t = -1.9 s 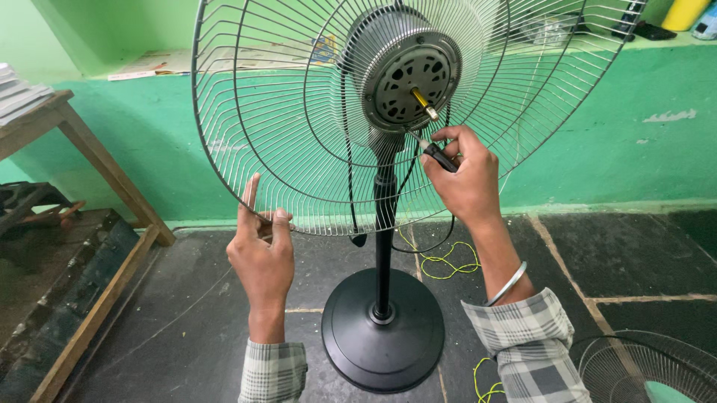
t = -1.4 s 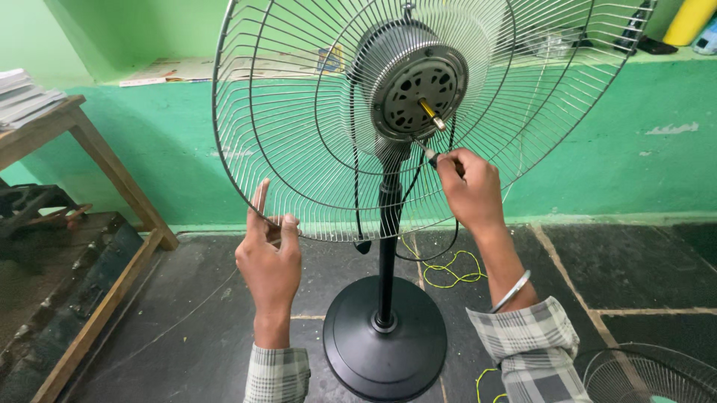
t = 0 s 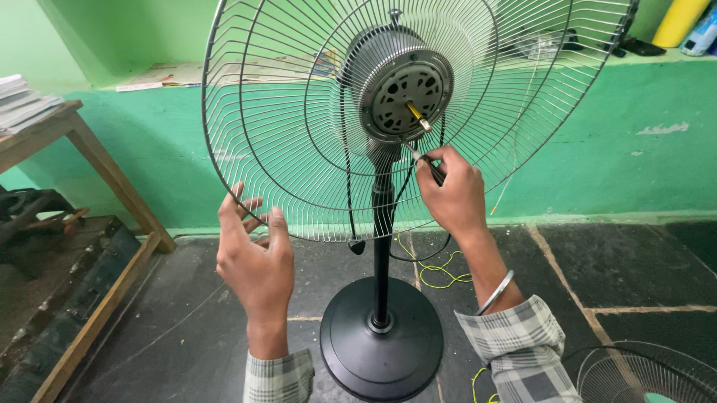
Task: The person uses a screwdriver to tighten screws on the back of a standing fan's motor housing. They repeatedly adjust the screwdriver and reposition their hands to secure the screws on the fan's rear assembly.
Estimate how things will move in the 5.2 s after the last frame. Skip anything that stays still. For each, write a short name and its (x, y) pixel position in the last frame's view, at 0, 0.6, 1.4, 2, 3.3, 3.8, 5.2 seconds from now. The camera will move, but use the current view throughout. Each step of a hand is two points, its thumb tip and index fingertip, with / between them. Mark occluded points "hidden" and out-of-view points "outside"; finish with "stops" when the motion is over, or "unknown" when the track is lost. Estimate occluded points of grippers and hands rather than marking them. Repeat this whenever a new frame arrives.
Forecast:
right hand: (421, 162)/(428, 163) (426, 160)/(429, 162) (420, 160)/(429, 157) (422, 160)/(426, 166) (427, 158)/(429, 178) (421, 162)/(429, 170) (408, 166)/(424, 162)

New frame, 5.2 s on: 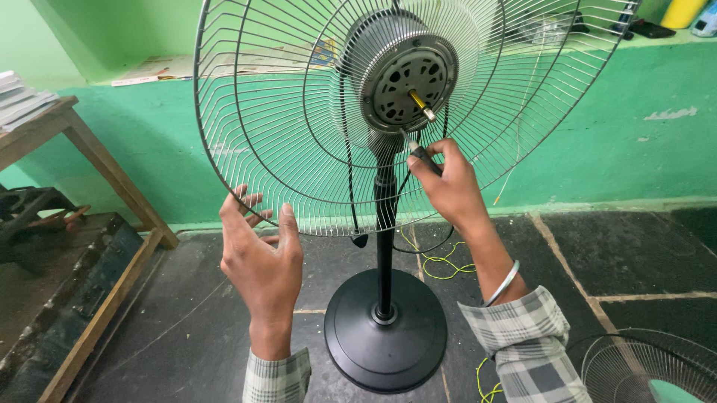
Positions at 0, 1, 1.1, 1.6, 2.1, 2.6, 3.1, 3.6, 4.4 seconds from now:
right hand: (410, 158)/(426, 154) (426, 153)/(410, 171) (427, 154)/(407, 168) (431, 151)/(411, 164) (431, 152)/(411, 163) (426, 151)/(413, 157) (411, 157)/(423, 148) (418, 163)/(428, 156) (421, 150)/(430, 172)

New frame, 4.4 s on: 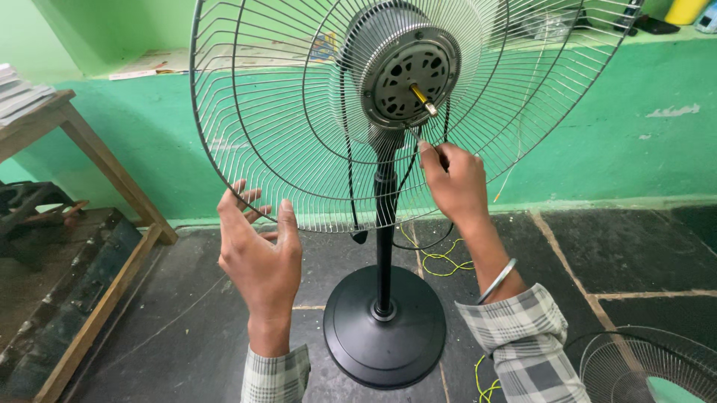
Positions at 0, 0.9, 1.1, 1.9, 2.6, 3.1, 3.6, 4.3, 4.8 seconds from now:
right hand: (422, 147)/(430, 169) (424, 150)/(432, 157) (422, 147)/(432, 156) (417, 156)/(428, 150) (431, 149)/(420, 160) (428, 148)/(416, 162) (415, 159)/(432, 146) (427, 140)/(421, 149) (421, 141)/(414, 149)

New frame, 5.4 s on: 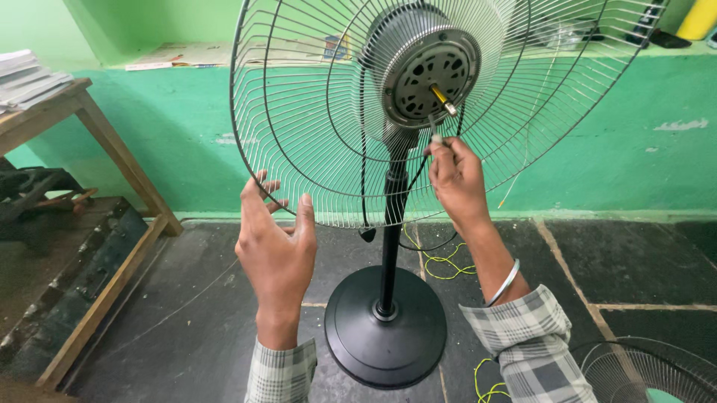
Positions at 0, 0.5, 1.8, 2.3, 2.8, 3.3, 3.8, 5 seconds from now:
black-handled screwdriver: (438, 143) (415, 134) (409, 127) (411, 115) (411, 117) (414, 117) (409, 122) (411, 124)
left hand: (307, 197)/(262, 171) (310, 202)/(261, 173) (312, 207)/(267, 180) (315, 213)/(265, 181) (310, 211)/(262, 183) (311, 211)/(260, 181) (309, 208)/(270, 189) (287, 200)/(273, 196)
right hand: (433, 141)/(426, 153) (408, 145)/(412, 130) (401, 134)/(405, 113) (404, 117)/(404, 105) (414, 119)/(418, 137) (406, 117)/(408, 107) (408, 122)/(405, 121) (412, 123)/(399, 113)

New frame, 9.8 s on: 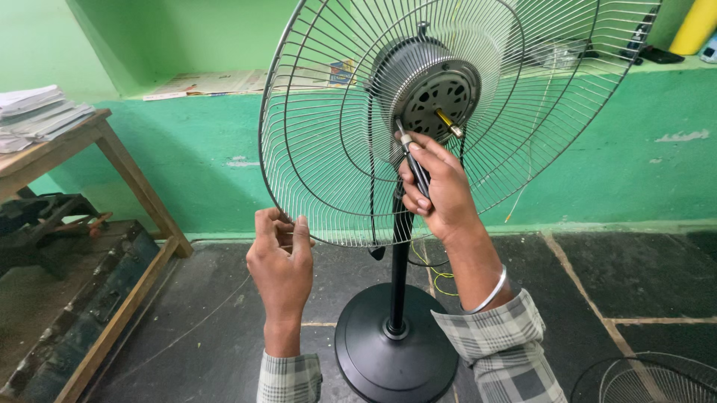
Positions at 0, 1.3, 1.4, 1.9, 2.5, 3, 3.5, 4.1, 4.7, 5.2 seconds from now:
black-handled screwdriver: (413, 159) (414, 156) (413, 156) (416, 155) (418, 147) (424, 143) (420, 128) (423, 133) (426, 128) (427, 127)
right hand: (416, 146)/(398, 140) (419, 140)/(400, 135) (418, 140)/(400, 132) (418, 139)/(400, 136) (419, 133)/(400, 134) (420, 133)/(409, 121) (415, 128)/(425, 131) (407, 129)/(435, 139) (415, 124)/(443, 141) (413, 129)/(442, 124)

